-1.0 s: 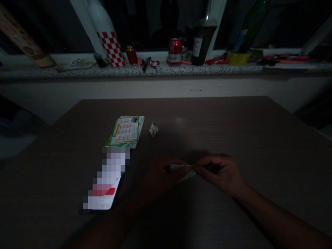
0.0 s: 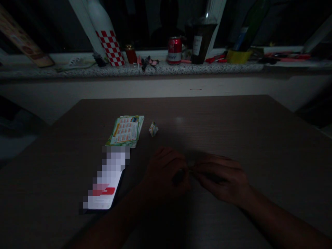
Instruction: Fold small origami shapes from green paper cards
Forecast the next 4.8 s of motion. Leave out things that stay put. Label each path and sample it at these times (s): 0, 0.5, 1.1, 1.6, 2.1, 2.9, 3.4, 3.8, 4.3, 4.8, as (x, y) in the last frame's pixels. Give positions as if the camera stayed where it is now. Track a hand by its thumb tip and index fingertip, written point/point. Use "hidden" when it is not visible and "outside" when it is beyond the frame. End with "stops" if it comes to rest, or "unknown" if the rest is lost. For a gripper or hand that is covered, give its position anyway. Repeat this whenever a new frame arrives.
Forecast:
partly folded green printed paper card: (191, 168) (193, 170) (196, 172) (196, 173) (196, 168) (196, 157) (193, 159) (193, 177) (196, 181) (196, 183)
left hand: (185, 172)/(187, 173) (187, 173)/(189, 176) (190, 174)/(191, 174) (191, 174)/(191, 177) (186, 166)/(186, 161) (190, 166)/(190, 166) (180, 162)/(181, 162) (186, 167)/(186, 167) (189, 170)/(189, 170) (188, 169)/(190, 168)
right hand: (197, 175)/(193, 174) (196, 178)/(193, 178) (195, 175)/(194, 177) (195, 177)/(192, 177) (202, 159)/(203, 162) (196, 158)/(192, 153) (195, 162)/(195, 153) (192, 171)/(191, 170) (192, 170)/(189, 170) (193, 170)/(187, 166)

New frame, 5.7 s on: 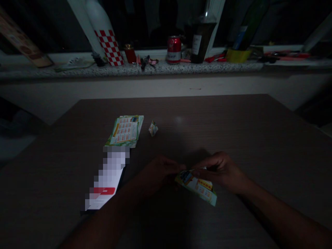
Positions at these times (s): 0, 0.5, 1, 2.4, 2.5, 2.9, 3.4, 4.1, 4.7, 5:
partly folded green printed paper card: (198, 185) (200, 187) (201, 187) (196, 178) (196, 179) (196, 182) (196, 179) (184, 166) (183, 166) (182, 163)
left hand: (187, 168)/(186, 177) (186, 172)/(186, 179) (185, 173)/(184, 177) (182, 169)/(184, 170) (182, 169)/(183, 170) (181, 173)/(183, 175) (180, 171)/(185, 174) (177, 168)/(175, 170) (179, 175)/(177, 175) (178, 172)/(179, 173)

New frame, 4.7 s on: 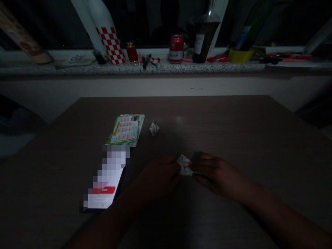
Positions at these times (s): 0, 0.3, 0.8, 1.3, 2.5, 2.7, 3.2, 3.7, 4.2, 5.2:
partly folded green printed paper card: (185, 166) (183, 163) (183, 163) (183, 165) (182, 165) (182, 165) (182, 163) (182, 161) (187, 168) (187, 172)
left hand: (180, 175)/(178, 175) (179, 172)/(180, 173) (178, 172)/(184, 169) (176, 169)/(184, 163) (175, 170)/(182, 167) (175, 169)/(182, 167) (175, 169)/(182, 167) (178, 167)/(179, 168) (183, 172)/(184, 173) (185, 173)/(187, 174)
right hand: (195, 177)/(190, 176) (194, 175)/(189, 174) (193, 172)/(180, 166) (191, 167)/(181, 161) (188, 169)/(184, 173) (188, 170)/(184, 171) (187, 171)/(182, 171) (187, 170)/(182, 168) (192, 173)/(188, 171) (193, 174)/(192, 174)

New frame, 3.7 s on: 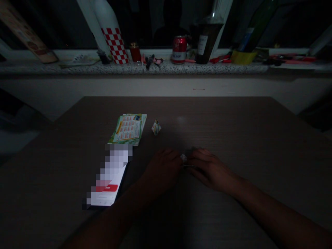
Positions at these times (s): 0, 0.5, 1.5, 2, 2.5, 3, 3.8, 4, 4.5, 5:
partly folded green printed paper card: (184, 160) (190, 167) (190, 171) (189, 173) (190, 175) (188, 172) (193, 166) (193, 167) (197, 169) (197, 170)
left hand: (181, 166)/(181, 168) (186, 171)/(187, 172) (188, 172)/(190, 173) (185, 173)/(188, 174) (185, 174)/(188, 177) (183, 169)/(184, 172) (185, 169)/(187, 168) (185, 168)/(186, 168) (187, 171)/(188, 171) (193, 176)/(193, 180)
right hand: (189, 170)/(184, 167) (195, 172)/(191, 170) (196, 173)/(195, 173) (196, 174)/(200, 175) (197, 176)/(211, 182) (209, 163)/(221, 175) (200, 170)/(199, 170) (202, 169)/(200, 171) (202, 173)/(201, 169) (200, 176)/(199, 179)

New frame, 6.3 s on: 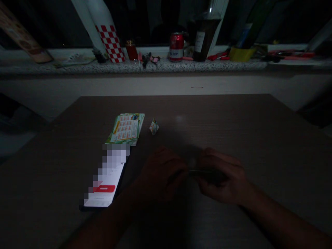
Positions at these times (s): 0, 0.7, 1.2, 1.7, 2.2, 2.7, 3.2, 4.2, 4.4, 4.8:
partly folded green printed paper card: (194, 172) (194, 175) (192, 175) (190, 175) (192, 173) (192, 170) (195, 175) (202, 185) (200, 185) (197, 184)
left hand: (186, 172)/(187, 174) (189, 177)/(191, 176) (191, 178)/(190, 180) (186, 178)/(183, 179) (185, 173)/(180, 173) (182, 170)/(182, 171) (183, 172)/(187, 175) (191, 171)/(190, 174) (188, 170)/(189, 173) (186, 171)/(186, 173)
right hand: (200, 176)/(199, 172) (198, 176)/(195, 178) (195, 180)/(195, 183) (198, 178)/(198, 182) (201, 174)/(200, 177) (202, 173)/(200, 175) (195, 175)/(191, 172) (195, 171)/(194, 175) (193, 172)/(193, 176) (192, 173)/(192, 177)

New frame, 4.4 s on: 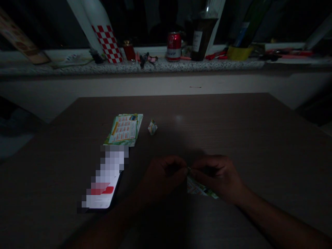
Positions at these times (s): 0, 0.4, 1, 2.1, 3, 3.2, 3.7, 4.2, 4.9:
partly folded green printed paper card: (197, 185) (194, 184) (199, 195) (196, 189) (195, 195) (186, 182) (188, 169) (185, 173) (180, 187)
left hand: (186, 170)/(187, 173) (184, 171)/(184, 173) (184, 180)/(184, 182) (186, 177)/(186, 177) (182, 177)/(181, 186) (175, 168)/(176, 177) (179, 163)/(178, 169) (185, 170)/(184, 176) (188, 174)/(187, 180)
right hand: (190, 173)/(190, 177) (190, 174)/(189, 178) (188, 182)/(191, 187) (190, 174)/(190, 179) (187, 179)/(189, 185) (187, 176)/(186, 175) (194, 164)/(193, 160) (193, 162)/(197, 157) (192, 173)/(192, 163)

